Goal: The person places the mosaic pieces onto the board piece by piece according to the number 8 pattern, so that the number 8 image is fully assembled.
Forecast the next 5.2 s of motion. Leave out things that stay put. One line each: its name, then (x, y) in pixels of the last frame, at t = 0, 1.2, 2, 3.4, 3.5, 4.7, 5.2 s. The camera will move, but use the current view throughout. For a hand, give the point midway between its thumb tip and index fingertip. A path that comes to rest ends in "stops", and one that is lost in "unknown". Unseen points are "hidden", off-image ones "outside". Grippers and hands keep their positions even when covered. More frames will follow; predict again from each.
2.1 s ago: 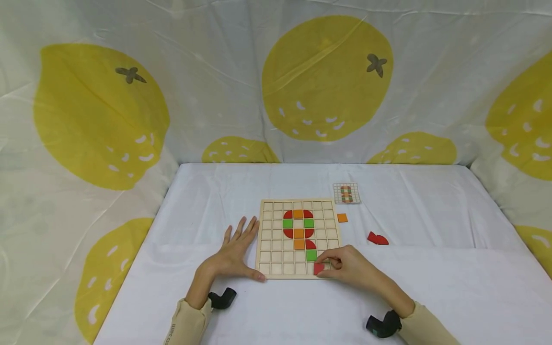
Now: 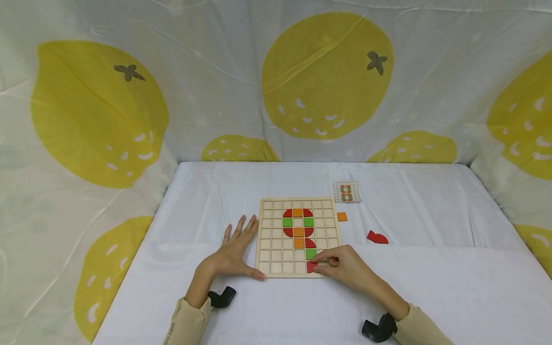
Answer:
orange square tile: (342, 217) (342, 217) (342, 217) (344, 223) (345, 224) (327, 240) (303, 269)
right hand: (307, 269) (371, 241) (369, 240) (340, 225) (341, 226) (323, 243) (300, 272)

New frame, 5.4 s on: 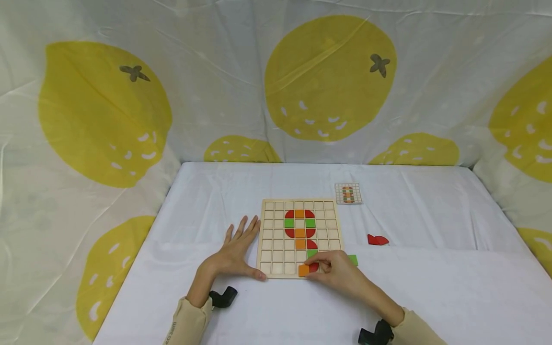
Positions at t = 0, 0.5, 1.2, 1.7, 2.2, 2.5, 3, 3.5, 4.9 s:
right hand: (299, 274) (298, 272) (297, 271) (302, 267) (341, 257) (348, 261) (364, 247) (367, 242) (359, 247)

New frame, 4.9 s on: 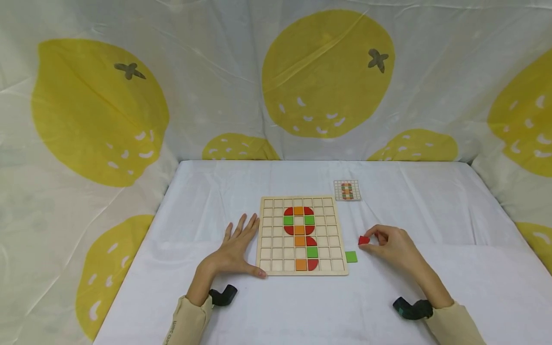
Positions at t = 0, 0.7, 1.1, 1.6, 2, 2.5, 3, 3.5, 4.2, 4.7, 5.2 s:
red quarter-circle tile: (364, 241) (344, 244) (309, 260) (291, 266) stops
right hand: (359, 244) (338, 248) (304, 264) (286, 269) (287, 269) (287, 269) (287, 271) (285, 267) stops

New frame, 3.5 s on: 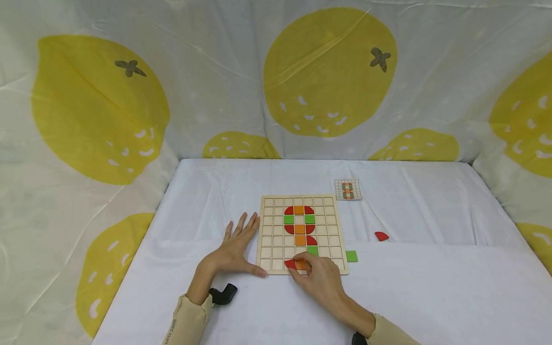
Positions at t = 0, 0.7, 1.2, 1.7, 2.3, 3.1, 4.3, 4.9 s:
red quarter-circle tile: (381, 236) (381, 236) (381, 236) (381, 236) (381, 236) (381, 235) (324, 233) (291, 242)
right hand: (286, 266) (285, 267) (286, 265) (285, 263) (312, 246) (379, 238) (320, 237) (286, 244)

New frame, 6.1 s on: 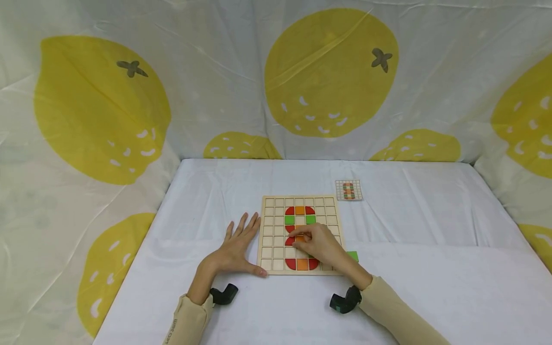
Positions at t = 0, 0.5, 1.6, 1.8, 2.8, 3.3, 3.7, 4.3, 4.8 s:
green square tile: (353, 256) (353, 256) (352, 257) (352, 254) (323, 248) (295, 251) (293, 251) stops
right hand: (285, 242) (288, 241) (350, 260) (350, 258) (320, 251) (292, 254) (290, 254) (287, 254) (286, 253)

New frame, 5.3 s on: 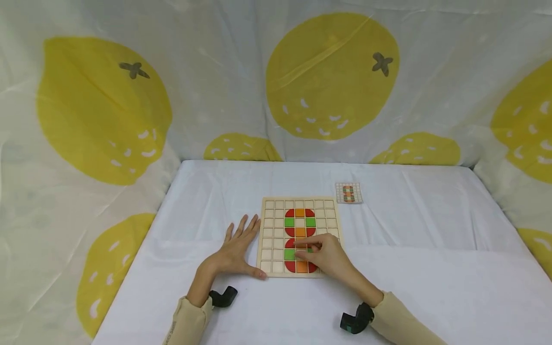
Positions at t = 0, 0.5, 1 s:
right hand: (289, 251) (296, 241) unknown

